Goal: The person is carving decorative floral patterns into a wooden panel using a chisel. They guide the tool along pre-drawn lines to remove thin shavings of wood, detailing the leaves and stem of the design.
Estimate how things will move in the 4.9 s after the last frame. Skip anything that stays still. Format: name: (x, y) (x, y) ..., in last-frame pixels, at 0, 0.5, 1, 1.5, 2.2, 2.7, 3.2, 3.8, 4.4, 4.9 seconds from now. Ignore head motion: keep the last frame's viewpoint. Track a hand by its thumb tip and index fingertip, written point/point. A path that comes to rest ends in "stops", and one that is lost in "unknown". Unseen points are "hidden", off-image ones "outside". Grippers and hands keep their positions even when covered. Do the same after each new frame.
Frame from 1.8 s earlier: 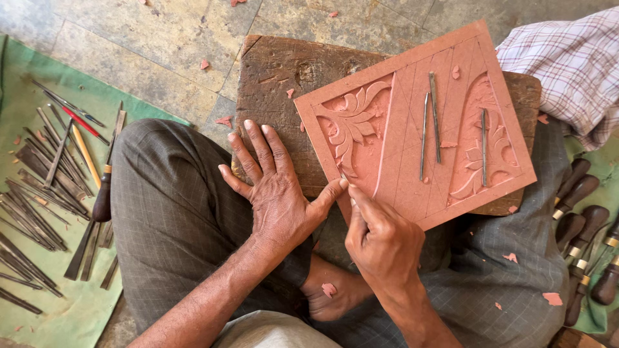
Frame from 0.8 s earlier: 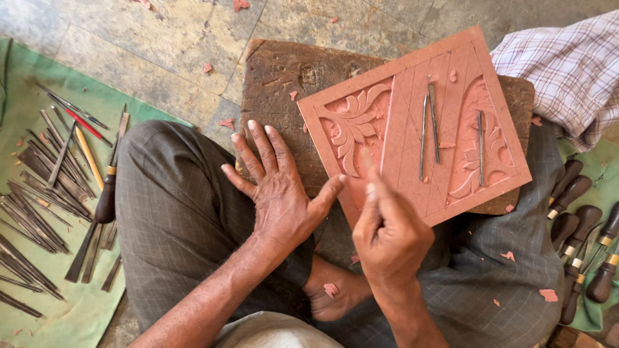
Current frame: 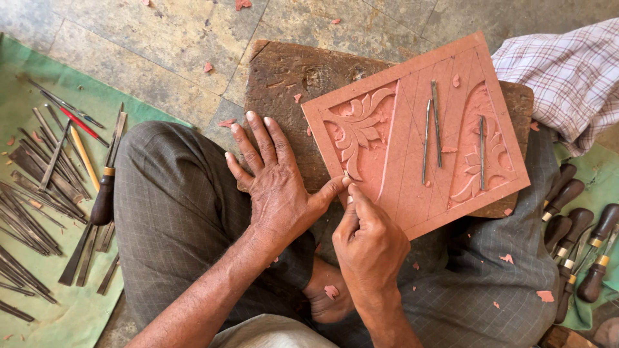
thin metal carving chisel: (348, 183) (348, 176) (349, 178) (350, 179) (352, 257) (295, 184) (333, 121) (314, 125) (356, 138) (338, 136)
left hand: (348, 181)/(265, 122) (345, 175)/(268, 122) (346, 185)/(269, 122) (345, 186)/(269, 124) (323, 291)/(349, 256) (306, 222)/(309, 212) (340, 150)/(335, 140) (332, 143)/(328, 132) (345, 159)/(346, 147) (339, 156)/(336, 150)
right hand: (354, 198)/(354, 186) (353, 188)/(355, 172) (358, 195)/(357, 182) (360, 196)/(359, 180) (351, 287)/(353, 276) (445, 298)/(450, 291) (507, 324)/(517, 322) (506, 309)/(515, 306) (512, 309)/(522, 306) (516, 314)/(526, 310)

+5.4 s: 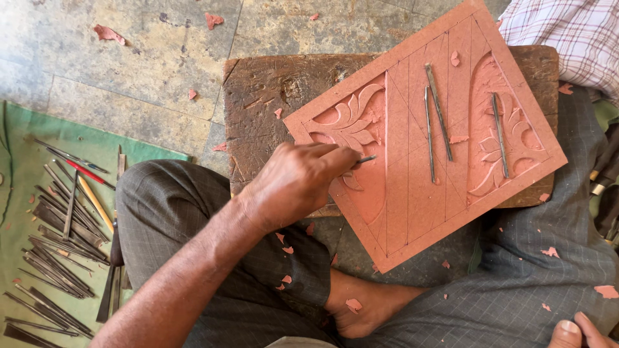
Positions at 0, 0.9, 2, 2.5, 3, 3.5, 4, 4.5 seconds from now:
thin metal carving chisel: (360, 161) (285, 180) hidden (275, 188) stops
flat chisel with dark wooden handle and brass ferrule: (117, 218) (117, 218) (117, 218) (117, 218) (117, 218) (231, 241) (327, 261) (410, 277)
left hand: (322, 165)/(345, 160) (307, 155)/(311, 149) (384, 319)/(403, 311) (284, 185)/(270, 186) (249, 215)/(236, 217) (135, 181)/(138, 185) (256, 265)/(250, 259) (363, 215)/(320, 193)
right hand: (578, 303)/(589, 293) (572, 299)/(583, 290) (587, 327)/(596, 321) (563, 293)/(573, 288) unknown

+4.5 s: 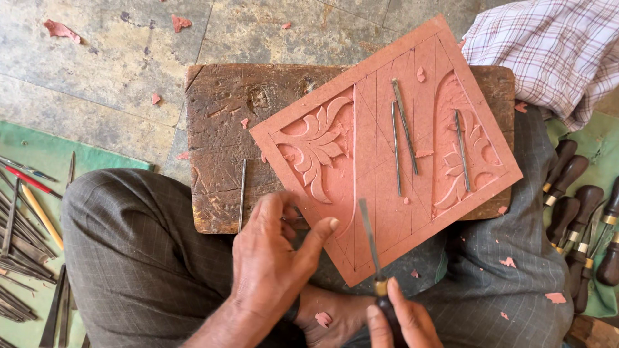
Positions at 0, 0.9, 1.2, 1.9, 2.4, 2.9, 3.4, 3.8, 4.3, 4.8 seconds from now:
flat chisel with dark wooden handle and brass ferrule: (381, 287) (372, 261) (371, 259) (371, 252) (366, 230) (367, 252) (361, 231) (365, 241) (366, 251) (361, 233)
left hand: (334, 226)/(291, 203) (357, 217)/(254, 159) (356, 214)/(255, 154) (358, 208)/(251, 156) (353, 192)/(245, 149) (352, 209)/(247, 150) (349, 192)/(245, 146) (352, 199)/(245, 145) (350, 207)/(247, 145) (346, 190)/(245, 144)
right hand: (371, 311)/(388, 285) (374, 285)/(382, 262) (374, 281)/(382, 260) (375, 274)/(382, 254) (370, 256)/(377, 233) (370, 274)/(377, 252) (365, 256)/(373, 235) (367, 264)/(375, 242) (370, 274)/(376, 251) (364, 255)/(369, 233)

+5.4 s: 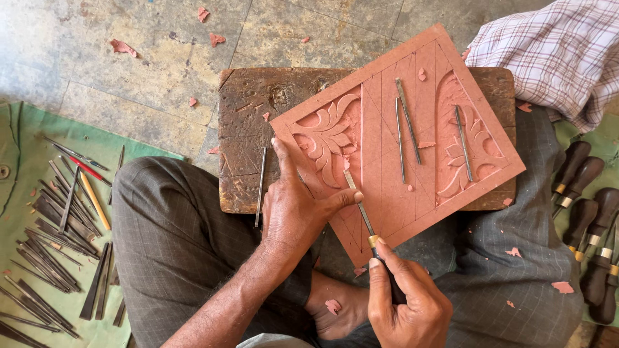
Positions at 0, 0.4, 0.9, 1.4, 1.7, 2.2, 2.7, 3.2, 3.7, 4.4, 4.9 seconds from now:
flat chisel with dark wooden handle and brass ferrule: (373, 241) (370, 225) (371, 228) (405, 233) (374, 246) (371, 240) (365, 230) (362, 227) (387, 237) (393, 224) (453, 193)
left hand: (358, 197)/(270, 144) (356, 186)/(268, 144) (355, 186)/(267, 143) (358, 177)/(269, 138) (333, 166)/(271, 140) (361, 194)/(271, 143) (357, 187)/(270, 144) (353, 183)/(270, 142) (347, 194)/(333, 157) (367, 193)/(348, 205) (357, 210)/(350, 185)
right hand: (376, 260)/(380, 238) (372, 246)/(376, 224) (372, 246)/(375, 223) (398, 254)/(409, 233) (377, 265)/(384, 245) (372, 258)/(377, 235) (368, 251)/(373, 229) (364, 245)/(369, 224) (387, 262)/(396, 237) (404, 245)/(402, 220) (476, 214)/(473, 187)

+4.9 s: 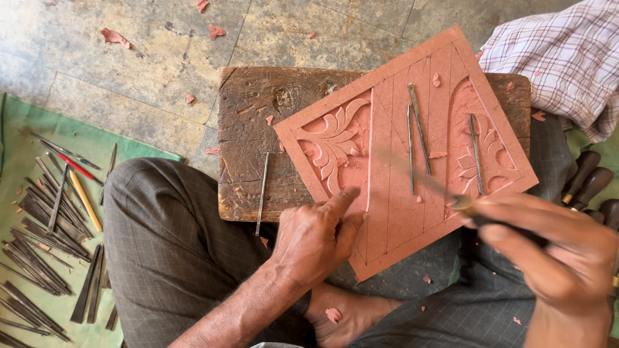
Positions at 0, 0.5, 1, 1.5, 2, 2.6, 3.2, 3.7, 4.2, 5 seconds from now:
flat chisel with dark wooden handle and brass ferrule: (460, 203) (428, 252) (438, 260) (398, 277) (434, 219) (445, 196) (444, 194) (435, 190) (446, 190) (432, 184)
left hand: (360, 216)/(352, 189) (367, 229)/(353, 212) (369, 250)/(346, 198) (367, 228)/(344, 239) (409, 269)/(407, 213) (420, 268)/(407, 203) (422, 264)/(406, 200) (417, 260)/(399, 198) (419, 268)/(403, 210) (412, 266)/(391, 214)
right hand: (483, 225)/(482, 199) (434, 279)/(445, 256) (439, 295)/(453, 268) (408, 303)/(413, 282) (452, 242)/(446, 223) (466, 212)/(456, 193) (468, 207)/(457, 191) (456, 206)/(445, 189) (475, 204)/(462, 189) (457, 200)/(446, 185)

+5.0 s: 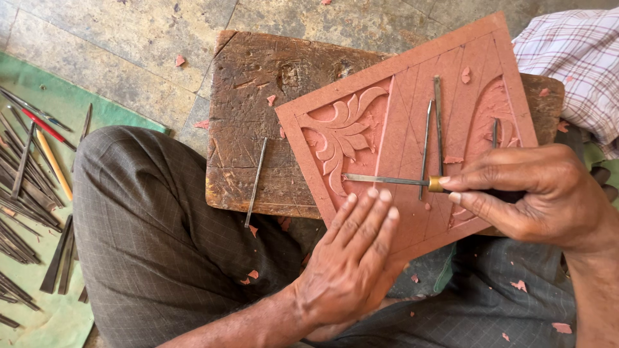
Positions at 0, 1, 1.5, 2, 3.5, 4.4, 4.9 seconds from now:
flat chisel with dark wooden handle and brass ferrule: (436, 184) (476, 193) (399, 294) (376, 277) (370, 254) (389, 228) (396, 217)
left hand: (403, 266)/(390, 211) (352, 247)/(332, 249) outside outside/(362, 347) (352, 213)/(361, 190) (352, 212)/(368, 182) (350, 209)/(366, 175)
right hand: (460, 204)/(451, 187) (500, 213)/(505, 195) (395, 327)/(408, 298) (375, 304)/(386, 284) (365, 280)/(377, 259) (392, 251)/(398, 226) (400, 238)/(407, 213)

